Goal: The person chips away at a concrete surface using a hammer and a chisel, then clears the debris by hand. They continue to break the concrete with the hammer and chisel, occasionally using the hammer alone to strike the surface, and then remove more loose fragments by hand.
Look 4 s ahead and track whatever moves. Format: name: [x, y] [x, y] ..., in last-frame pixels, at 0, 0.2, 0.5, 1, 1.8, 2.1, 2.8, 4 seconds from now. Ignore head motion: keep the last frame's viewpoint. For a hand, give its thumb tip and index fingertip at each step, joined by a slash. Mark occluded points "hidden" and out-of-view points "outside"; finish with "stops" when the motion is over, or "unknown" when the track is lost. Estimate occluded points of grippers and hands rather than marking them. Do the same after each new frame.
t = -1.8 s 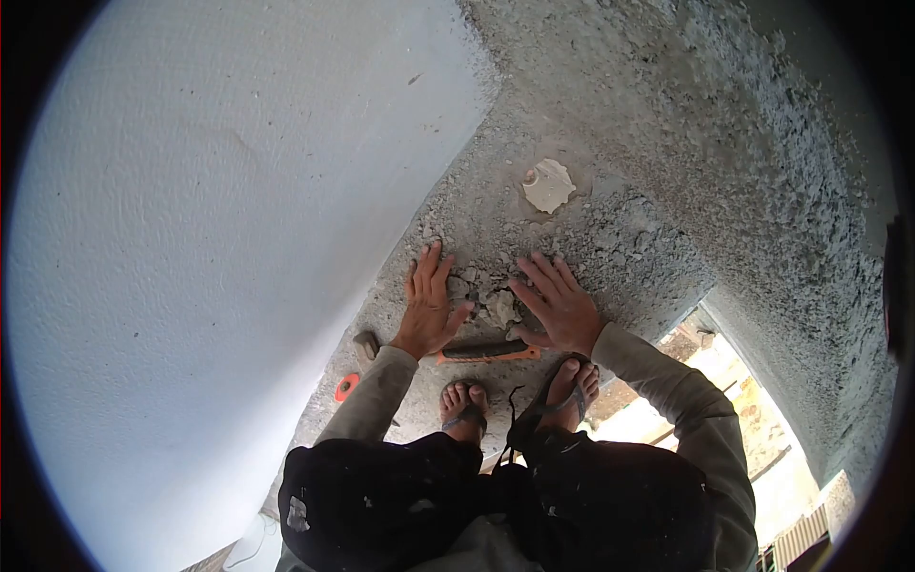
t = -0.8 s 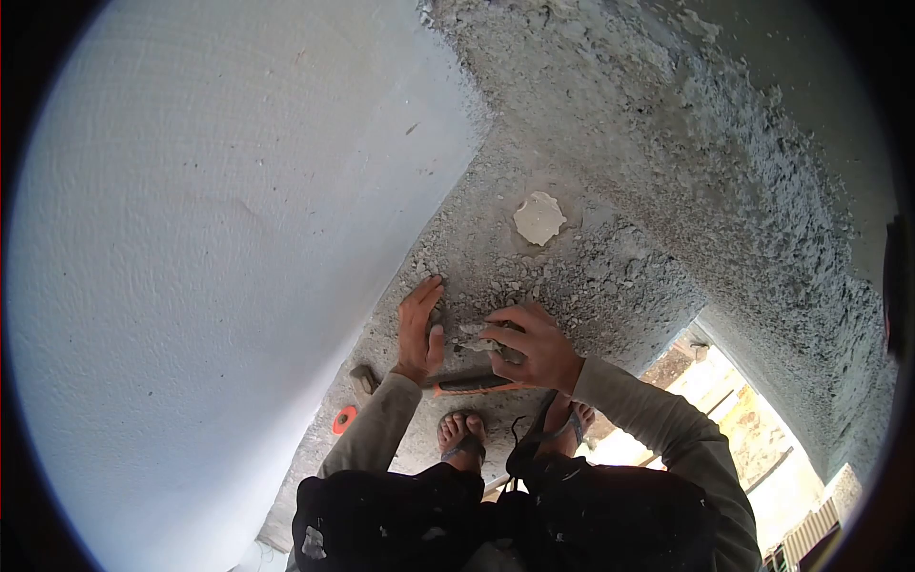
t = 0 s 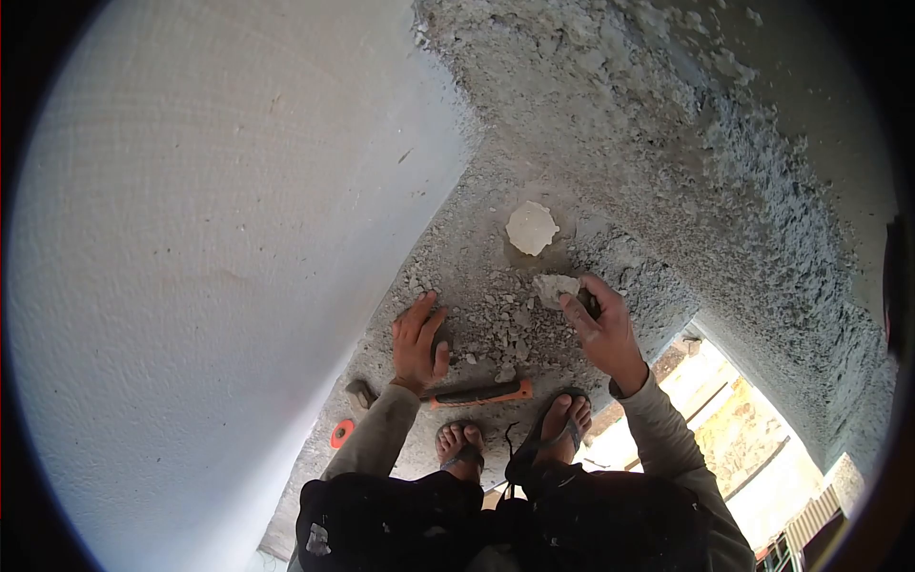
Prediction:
handful of broken concrete chunks: [559, 292] [561, 240] [535, 232] [559, 236] [584, 274] [588, 238] [582, 224] [590, 249]
right hand: [564, 301]/[563, 293] [561, 252]/[570, 233] [538, 241]/[542, 219] [553, 234]/[555, 220] [587, 249]/[575, 245] [571, 239]/[569, 228] [564, 226]/[560, 211] [589, 241]/[582, 232]

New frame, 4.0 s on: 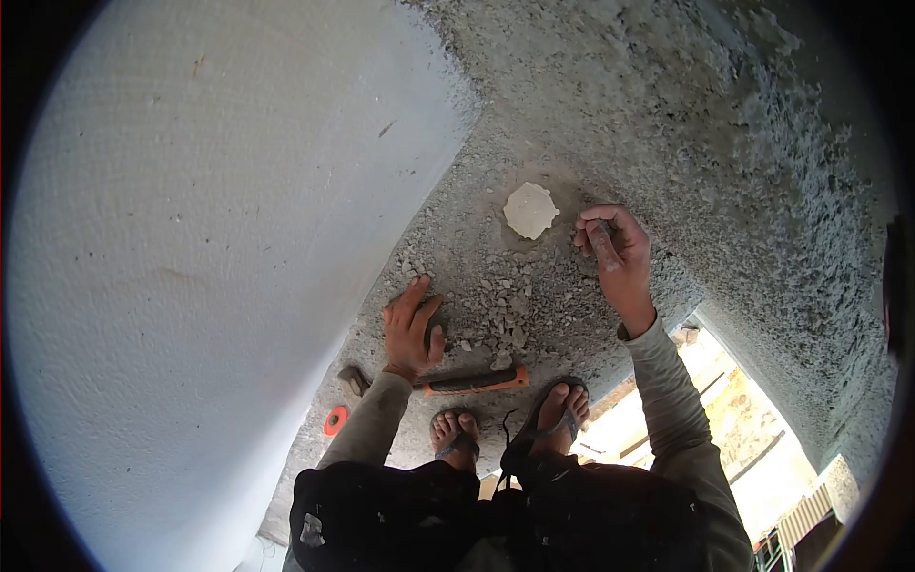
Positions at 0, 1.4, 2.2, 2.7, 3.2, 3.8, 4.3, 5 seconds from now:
handful of small concrete fragments: hidden [462, 345] [525, 213] hidden hidden hidden hidden hidden
right hand: [592, 226]/[584, 216] [489, 361]/[472, 355] [535, 196]/[534, 184] [595, 280]/[611, 253] [553, 313]/[583, 260] [553, 297]/[586, 253] [550, 297]/[579, 248] [551, 294]/[564, 265]

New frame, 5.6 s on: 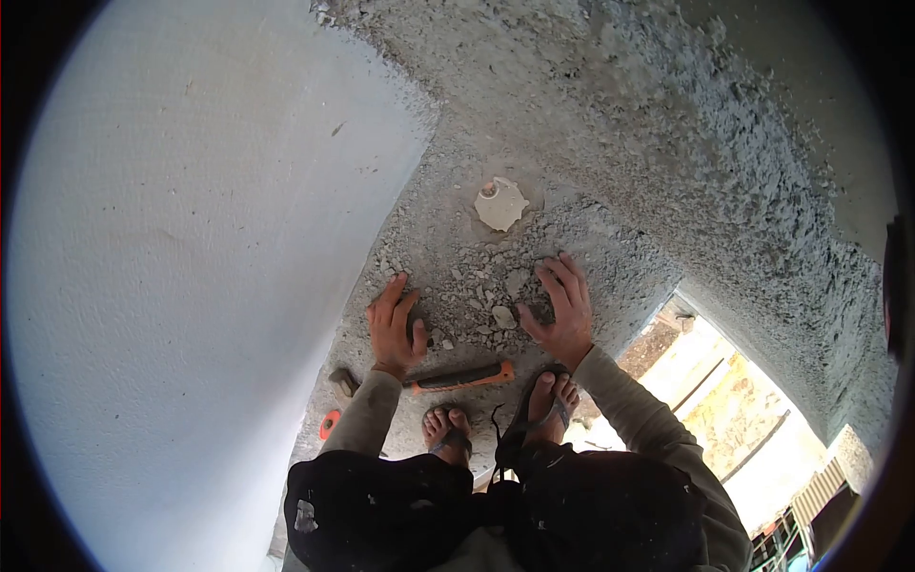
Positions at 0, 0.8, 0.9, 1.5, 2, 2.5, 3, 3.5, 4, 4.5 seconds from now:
sledgehammer with orange and black handle: [425, 386] [421, 382] [419, 382] [583, 396] [605, 350] [584, 354] [593, 362] [587, 390] [558, 389] [574, 421]
left hand: [420, 317]/[416, 291] [407, 318]/[405, 289] [399, 323]/[401, 295] [350, 391]/[351, 387] [399, 367]/[398, 343] [409, 366]/[406, 336] [417, 376]/[383, 337] [418, 365]/[364, 326] [445, 350]/[400, 297] [472, 326]/[441, 271]
right hand: [525, 307]/[542, 264] [442, 399]/[433, 382] [428, 401]/[422, 384] [582, 418]/[577, 412] [613, 346]/[598, 370] [585, 355]/[571, 381] [593, 361]/[576, 388] [594, 392]/[582, 421] [568, 386]/[559, 408] [578, 418]/[566, 430]

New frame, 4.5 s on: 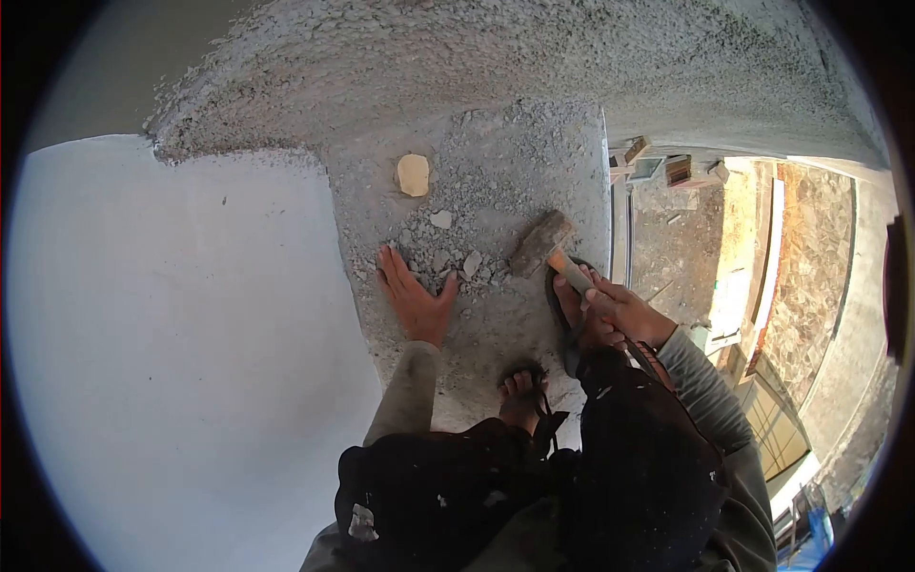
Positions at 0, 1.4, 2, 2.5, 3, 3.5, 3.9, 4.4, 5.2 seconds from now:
sledgehammer with orange and black handle: [593, 296] [554, 301] [530, 311] [572, 352] [561, 342] [543, 323] [530, 291] [561, 330] [580, 309]
left hand: [451, 276]/[391, 249] [440, 271]/[390, 244] [440, 311]/[394, 287] [450, 266]/[400, 245] [448, 298]/[387, 285] [475, 321]/[421, 304] [451, 279]/[395, 266] [453, 288]/[405, 273] [440, 261]/[387, 249]
right hand: [591, 290]/[594, 311] [554, 309]/[547, 301] [529, 315]/[523, 313] [574, 350]/[579, 346] [551, 341]/[555, 341] [535, 319]/[540, 327] [519, 283]/[525, 298] [551, 320]/[556, 334] [566, 299]/[568, 314]

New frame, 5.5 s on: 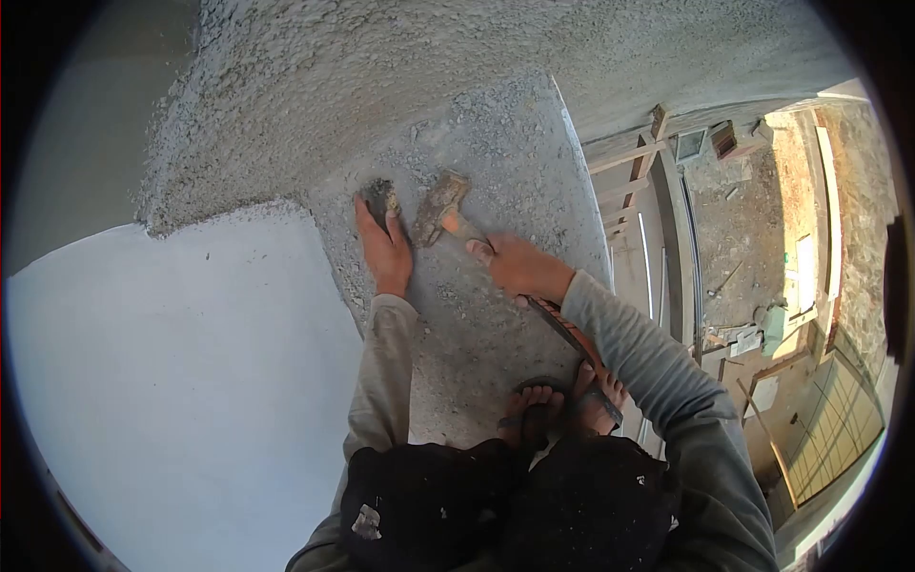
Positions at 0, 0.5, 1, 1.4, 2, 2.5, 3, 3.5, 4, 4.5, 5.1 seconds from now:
sledgehammer with orange and black handle: [502, 265] [470, 292] [558, 309] [582, 224] [494, 255] [529, 214] [487, 220] [513, 215] [476, 302] [446, 338] [401, 327]
left hand: [390, 214]/[354, 200] [368, 270]/[367, 298] [402, 275]/[398, 266] [403, 327]/[393, 314] [392, 273]/[346, 275] [385, 265]/[349, 253] [378, 346]/[351, 328] [412, 374]/[392, 350] [411, 338]/[376, 320] [397, 359]/[379, 340] [434, 441]/[423, 431]
right hand: [470, 245]/[491, 268] [460, 289]/[460, 292] [545, 307]/[550, 313] [546, 201]/[565, 225] [471, 241]/[493, 260] [521, 170]/[521, 193] [468, 183]/[471, 206] [497, 176]/[499, 200] [441, 276]/[459, 288] [424, 326]/[440, 334] [378, 307]/[388, 313]

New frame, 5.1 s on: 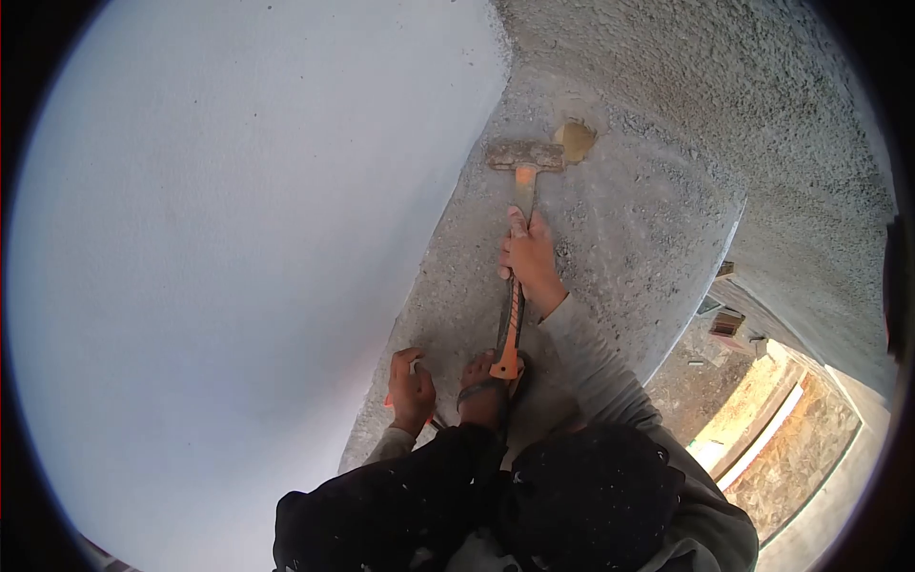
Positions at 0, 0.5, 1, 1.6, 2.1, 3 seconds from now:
sledgehammer with orange and black handle: [518, 246] [524, 268] [498, 253] [504, 216] [593, 288] [570, 325]
chisel with orange hand guard: [426, 416] [426, 416] [412, 406] [410, 406] [422, 371] [510, 309]
left hand: [420, 370]/[420, 353] [515, 379]/[502, 353] [483, 388]/[461, 369] [421, 414]/[399, 396] [425, 372]/[424, 366] [485, 306]/[464, 270]
right hand: [516, 210]/[516, 223] [513, 233]/[515, 244] [492, 213]/[495, 221] [504, 183]/[503, 190] [581, 260]/[583, 271] [571, 351]/[580, 344]

